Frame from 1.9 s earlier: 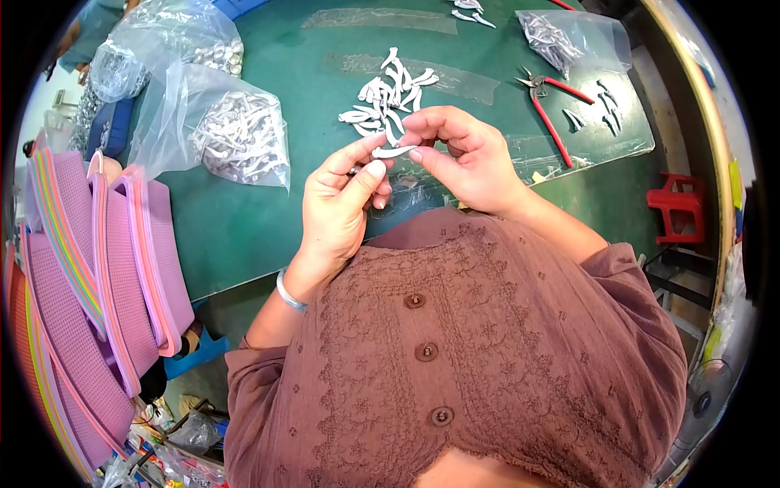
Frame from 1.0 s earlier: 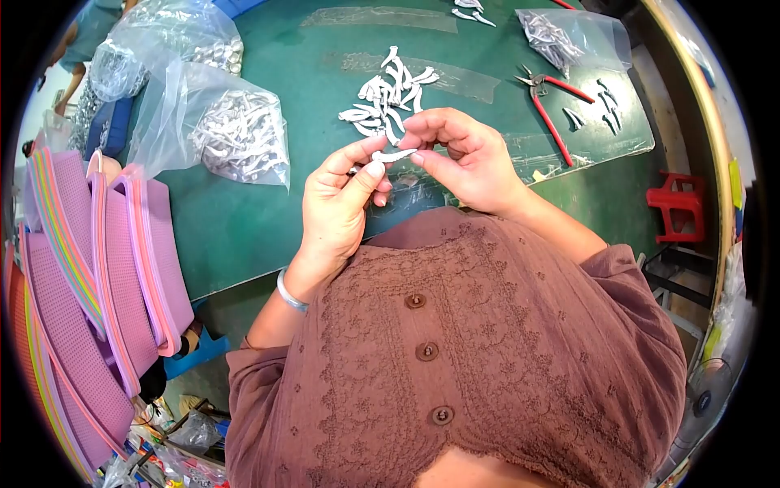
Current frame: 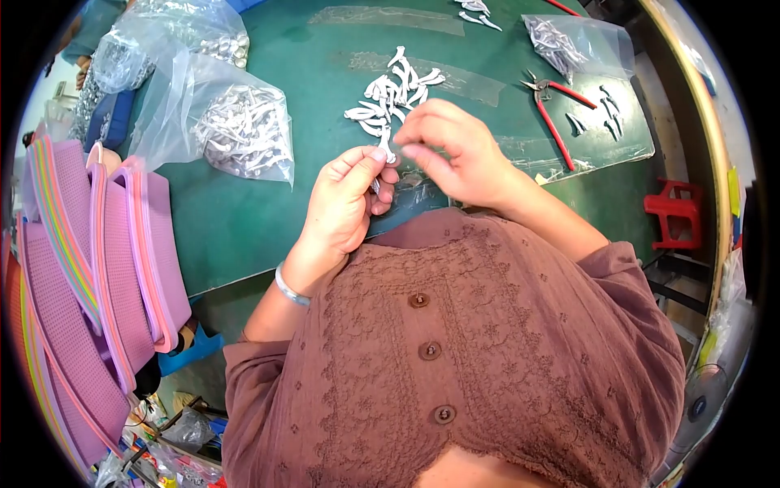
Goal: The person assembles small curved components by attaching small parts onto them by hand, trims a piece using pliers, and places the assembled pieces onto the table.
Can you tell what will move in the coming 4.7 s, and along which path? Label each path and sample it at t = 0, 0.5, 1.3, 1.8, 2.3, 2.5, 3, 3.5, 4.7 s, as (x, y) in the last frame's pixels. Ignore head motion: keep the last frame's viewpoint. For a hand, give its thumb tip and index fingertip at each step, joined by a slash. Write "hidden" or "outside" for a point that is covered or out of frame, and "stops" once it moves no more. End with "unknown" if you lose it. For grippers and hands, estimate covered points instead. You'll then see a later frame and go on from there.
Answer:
bunch of curved silver pieces: (374, 185) (366, 182) (369, 189) (369, 192) (359, 171) (355, 169) (358, 168) (362, 174) (365, 197)
curved silver piece: (389, 151) (397, 151) (396, 154) (394, 156) (396, 158) (396, 156) (402, 157) (398, 181) (396, 161)
left hand: (377, 152)/(391, 159) (369, 150)/(385, 152) (375, 156)/(386, 148) (373, 160)/(385, 147) (379, 163)/(385, 148) (378, 161)/(382, 146) (389, 171)/(382, 141) (385, 172)/(387, 149) (371, 163)/(379, 160)
right hand: (409, 154)/(407, 140) (415, 154)/(405, 149) (415, 158)/(407, 151) (416, 160)/(413, 151) (419, 162)/(416, 151) (421, 159)/(412, 146) (422, 157)/(410, 151) (421, 175)/(409, 161) (423, 155)/(403, 145)

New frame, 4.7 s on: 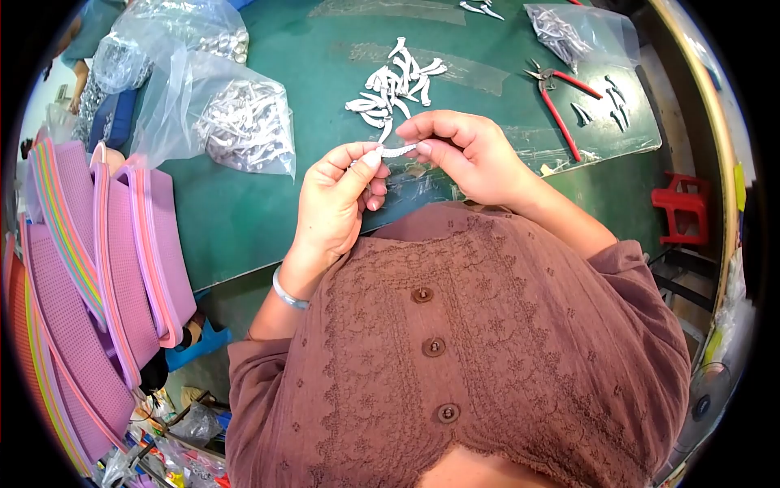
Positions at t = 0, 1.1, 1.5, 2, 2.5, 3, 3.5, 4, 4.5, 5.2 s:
red-handled pliers: (557, 95) (557, 95) (557, 95) (557, 95) (557, 95) (557, 95) (557, 95) (553, 96) (556, 72) (510, 91)
bunch of curved silver pieces: (367, 188) (353, 173) (354, 188) (359, 182) (374, 186) (372, 190) (373, 162) (381, 150) (382, 147) (369, 147)
curved silver piece: (397, 151) (362, 158) hidden hidden hidden hidden hidden hidden hidden hidden
curved silver piece: (386, 129) (384, 134) (390, 139) (390, 136) (392, 144) (393, 147) (400, 140) (406, 130) (410, 123) (397, 123)
left hand: (372, 153)/(381, 151) (333, 151)/(346, 151) (361, 153)/(370, 148) (361, 153)/(369, 142) (379, 153)/(389, 144) (384, 154)/(389, 148) (405, 146)/(404, 133) (409, 133)/(417, 128) (412, 133)/(413, 122) (400, 136)/(398, 122)
right hand: (425, 145)/(404, 135) (398, 122)/(394, 114) (396, 123)/(397, 123) (401, 140)/(409, 132) (410, 144)/(418, 138) unknown

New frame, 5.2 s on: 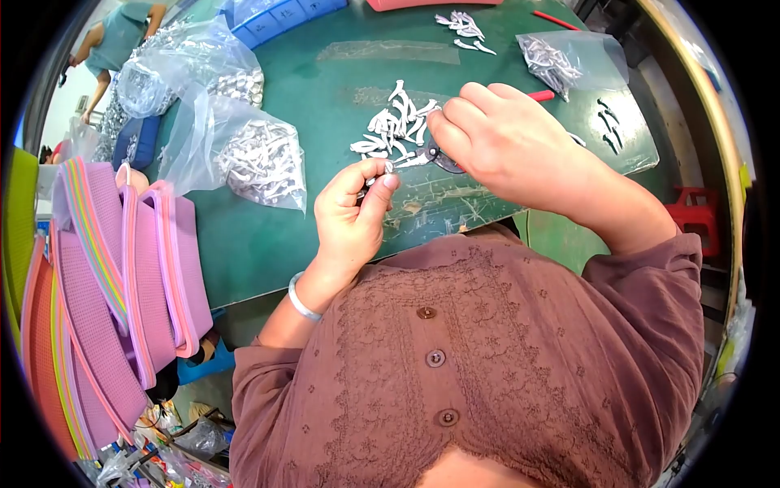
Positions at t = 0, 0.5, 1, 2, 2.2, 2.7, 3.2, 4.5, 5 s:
red-handled pliers: (478, 137) (473, 139) (473, 147) (474, 142) (473, 144) (514, 114) stops
bunch of curved silver pieces: (364, 189) (369, 195) hidden hidden hidden (344, 194) (356, 190) (365, 201) (360, 205)
curved silver piece: (389, 167) (394, 175) (394, 179) (392, 176) (390, 176) (364, 167) (377, 164) hidden (468, 150)
left hand: (391, 179)/(389, 166) (395, 189)/(394, 180) (391, 191)/(390, 182) (390, 185)/(390, 178) (388, 184)/(389, 178) (366, 177)/(374, 164) (380, 175)/(390, 161) (360, 179)/(371, 165) (357, 179)/(369, 169)
right hand: (463, 145)/(461, 133) (465, 151)/(458, 136) (460, 156)/(456, 143) (462, 156)/(458, 142) (464, 156)/(458, 146) (493, 131)/(509, 97) (469, 135)/(462, 112) (452, 132)/(445, 130) (412, 119)/(410, 114)

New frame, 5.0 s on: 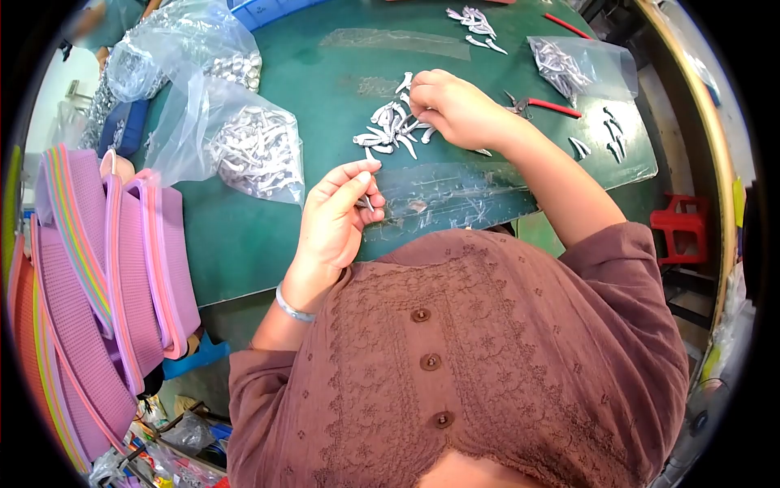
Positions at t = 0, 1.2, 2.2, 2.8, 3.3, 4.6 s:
bunch of curved silver pieces: (366, 203) (373, 214) (379, 199) (380, 196) (375, 195) (385, 211)
curved silver piece: (411, 107) (389, 165) (395, 175) (398, 174) (386, 182) hidden
left hand: (365, 175)/(377, 165) (373, 181)/(382, 165) (369, 176)/(382, 155) (373, 176)/(383, 154) (361, 175)/(376, 162) (388, 178)/(397, 176)
right hand: (423, 115)/(422, 109) (405, 171)/(404, 166) (417, 179)/(419, 165) (420, 180)/(421, 166) (452, 132)/(450, 125) (423, 150)/(417, 141)

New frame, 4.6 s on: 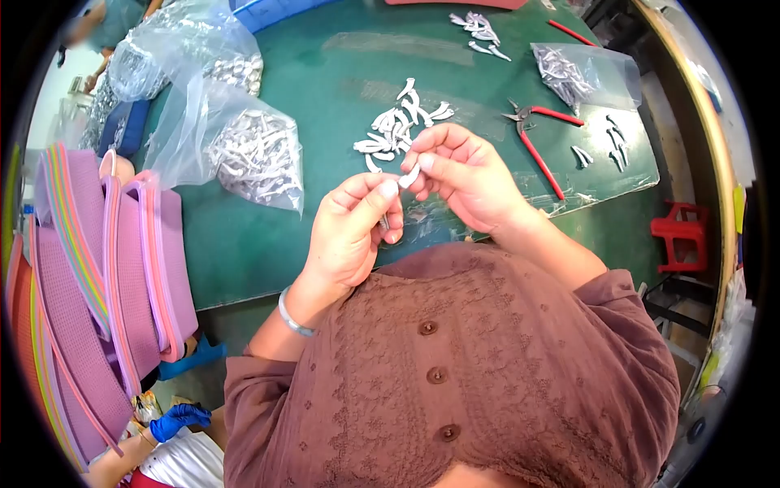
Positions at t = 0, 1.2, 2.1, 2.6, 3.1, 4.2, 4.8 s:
bunch of curved silver pieces: (384, 221) (373, 230) (369, 212) (381, 232) hidden (369, 225) (375, 232)
curved silver piece: (409, 177) (404, 192) (409, 194) (408, 193) (405, 193) hidden hidden
curved silver piece: hidden hidden hidden hidden hidden (399, 163) (396, 184)
left hand: (387, 187)/(397, 186) (375, 192)/(391, 187) (391, 203)/(397, 188) (387, 200)/(396, 187) unknown
right hand: (424, 159)/(418, 150) (422, 182)/(411, 179) (427, 195)/(416, 172) (428, 193)/(416, 161) (424, 194)/(412, 162) (417, 166)/(419, 162) (417, 189)/(424, 183)

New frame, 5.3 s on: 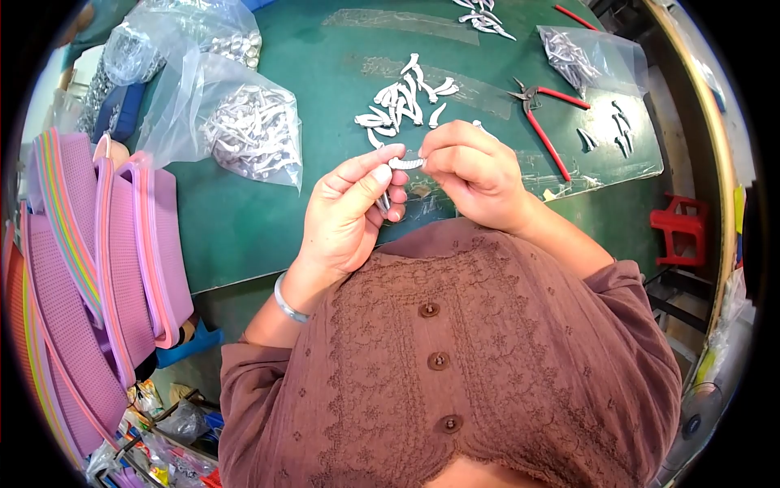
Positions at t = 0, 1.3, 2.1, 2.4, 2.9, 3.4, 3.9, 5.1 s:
curved silver piece: (407, 163) (411, 164) (405, 166) (411, 168) (411, 168) (398, 180) (403, 189) hidden
curved silver piece: hidden hidden hidden (418, 118) (414, 116) (425, 149) (422, 163) (490, 48)
left hand: (383, 168)/(398, 149) (386, 164)/(403, 167) (381, 168)/(398, 157) (388, 179)/(397, 155) (390, 179)/(398, 155) (379, 161)/(394, 152) (393, 161)/(402, 160) (383, 167)/(396, 164)
right hand: (432, 170)/(436, 165) (432, 174)/(432, 166) (440, 135)/(437, 120) (425, 124)/(419, 110) (420, 121)/(416, 107) (429, 153)/(418, 135) (428, 169)/(414, 138) (460, 99)/(457, 88)

